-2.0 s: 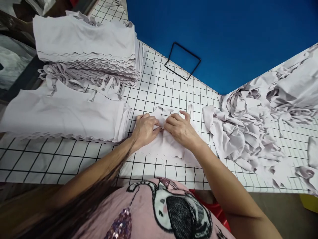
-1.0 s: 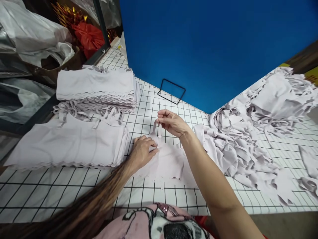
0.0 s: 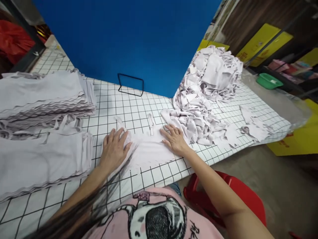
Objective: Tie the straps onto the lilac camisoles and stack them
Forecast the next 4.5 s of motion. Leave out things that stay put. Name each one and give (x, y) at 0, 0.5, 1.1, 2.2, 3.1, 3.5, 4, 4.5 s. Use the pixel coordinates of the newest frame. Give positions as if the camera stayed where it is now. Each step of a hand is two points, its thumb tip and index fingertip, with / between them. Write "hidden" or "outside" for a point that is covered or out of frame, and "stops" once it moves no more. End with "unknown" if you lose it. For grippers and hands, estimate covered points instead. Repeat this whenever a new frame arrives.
lilac camisole: hidden (184, 123) (160, 148) (162, 154) (178, 23) (150, 54) (138, 58) (138, 134)
left hand: (130, 143)/(130, 132) (148, 137)/(146, 126) (145, 133)/(142, 137) (149, 140)/(151, 140) unknown
right hand: (163, 142)/(161, 131) (190, 109)/(188, 116) (167, 124)/(166, 124) (168, 135)/(162, 133) outside (212, 49)/(212, 47) (192, 52)/(186, 49) (168, 140)/(167, 142)

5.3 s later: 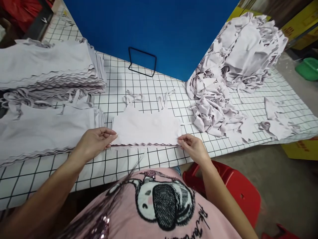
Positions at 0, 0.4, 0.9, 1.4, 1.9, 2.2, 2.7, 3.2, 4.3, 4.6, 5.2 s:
left hand: (120, 136)/(115, 135) (118, 140)/(115, 138) (154, 124)/(154, 123) (170, 121)/(170, 111) (167, 117)/(170, 113) (170, 110)/(172, 110) (166, 111)/(167, 115) (162, 122)/(162, 119) (160, 123)/(158, 125) (159, 124)/(159, 125) (159, 124)/(161, 124)
right hand: (179, 140)/(178, 140) (178, 143)/(176, 142) (180, 111)/(179, 115) (165, 92)/(166, 94) (176, 99)/(171, 97) (173, 102)/(167, 99) (167, 107)/(161, 101) (165, 113)/(164, 115) (161, 122)/(161, 123) (163, 125)/(163, 126) (164, 126)/(163, 127)

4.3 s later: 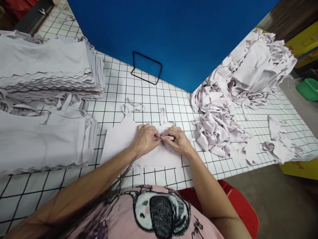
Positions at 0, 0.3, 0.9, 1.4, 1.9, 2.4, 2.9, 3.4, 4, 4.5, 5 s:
lilac camisole: (141, 146) (142, 147) (141, 146) (141, 146) (141, 145) (142, 146) (142, 146) (143, 145) (144, 145) (142, 147) (130, 157)
left hand: (160, 139)/(158, 140) (160, 140)/(159, 141) (160, 140)/(162, 141) (160, 140)/(159, 143) (160, 141)/(159, 144) (160, 141)/(159, 143) (159, 140)/(159, 143) (161, 139)/(168, 131) (169, 149)/(172, 133) (140, 134)/(144, 125) (136, 135)/(139, 123)
right hand: (163, 138)/(162, 140) (165, 142)/(164, 143) (165, 144)/(164, 144) (164, 143)/(163, 142) (165, 143)/(163, 142) (165, 143)/(163, 143) (172, 139)/(167, 144) (172, 107)/(173, 107) (170, 112)/(171, 110) (139, 110)/(137, 109) (141, 149)/(153, 156)

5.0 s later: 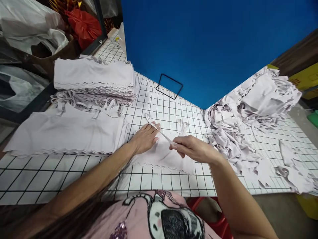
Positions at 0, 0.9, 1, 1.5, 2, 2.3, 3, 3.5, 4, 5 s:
left hand: (158, 138)/(161, 129) (154, 139)/(153, 140) (155, 140)/(155, 139) (157, 139)/(162, 131) (157, 136)/(160, 127) (154, 131)/(157, 127) (153, 134)/(153, 137) (156, 140)/(155, 136) (156, 139)/(154, 140) (155, 141)/(153, 140)
right hand: (170, 147)/(177, 156) (151, 130)/(155, 130) (152, 131)/(155, 130) (161, 155)/(157, 158) (166, 154)/(161, 155) (163, 130)/(156, 131) (159, 128)/(155, 123) (161, 134)/(161, 136) (157, 135)/(156, 137) (164, 122)/(161, 122)

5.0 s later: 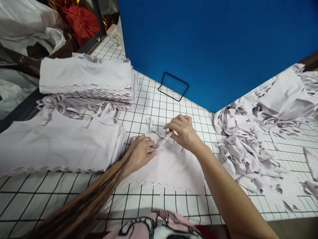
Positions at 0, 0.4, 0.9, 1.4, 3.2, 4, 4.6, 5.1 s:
lilac camisole: hidden hidden hidden (269, 176) (210, 130) (181, 162) (209, 190) (219, 120)
left hand: (157, 152)/(155, 151) (155, 156)/(164, 148) (158, 158)/(168, 144) (220, 162)/(219, 142) (180, 87)/(176, 84) (152, 157)/(143, 156) unknown
right hand: (167, 131)/(164, 130) (152, 115)/(155, 119) (180, 125)/(180, 122) (295, 163)/(269, 156) (253, 141)/(256, 141) (218, 184)/(219, 180) (228, 173)/(219, 159) (204, 137)/(212, 125)

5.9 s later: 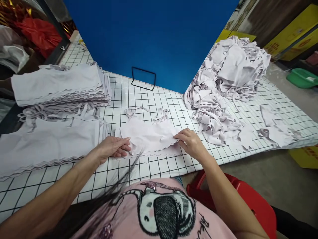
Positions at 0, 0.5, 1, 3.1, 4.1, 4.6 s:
left hand: (133, 138)/(129, 145) (133, 144)/(126, 151) (135, 141)/(126, 152) unknown
right hand: (180, 139)/(173, 138) (181, 142)/(175, 140) (180, 149)/(175, 144) (185, 149)/(179, 148) (171, 98)/(173, 102) (163, 108)/(165, 110)

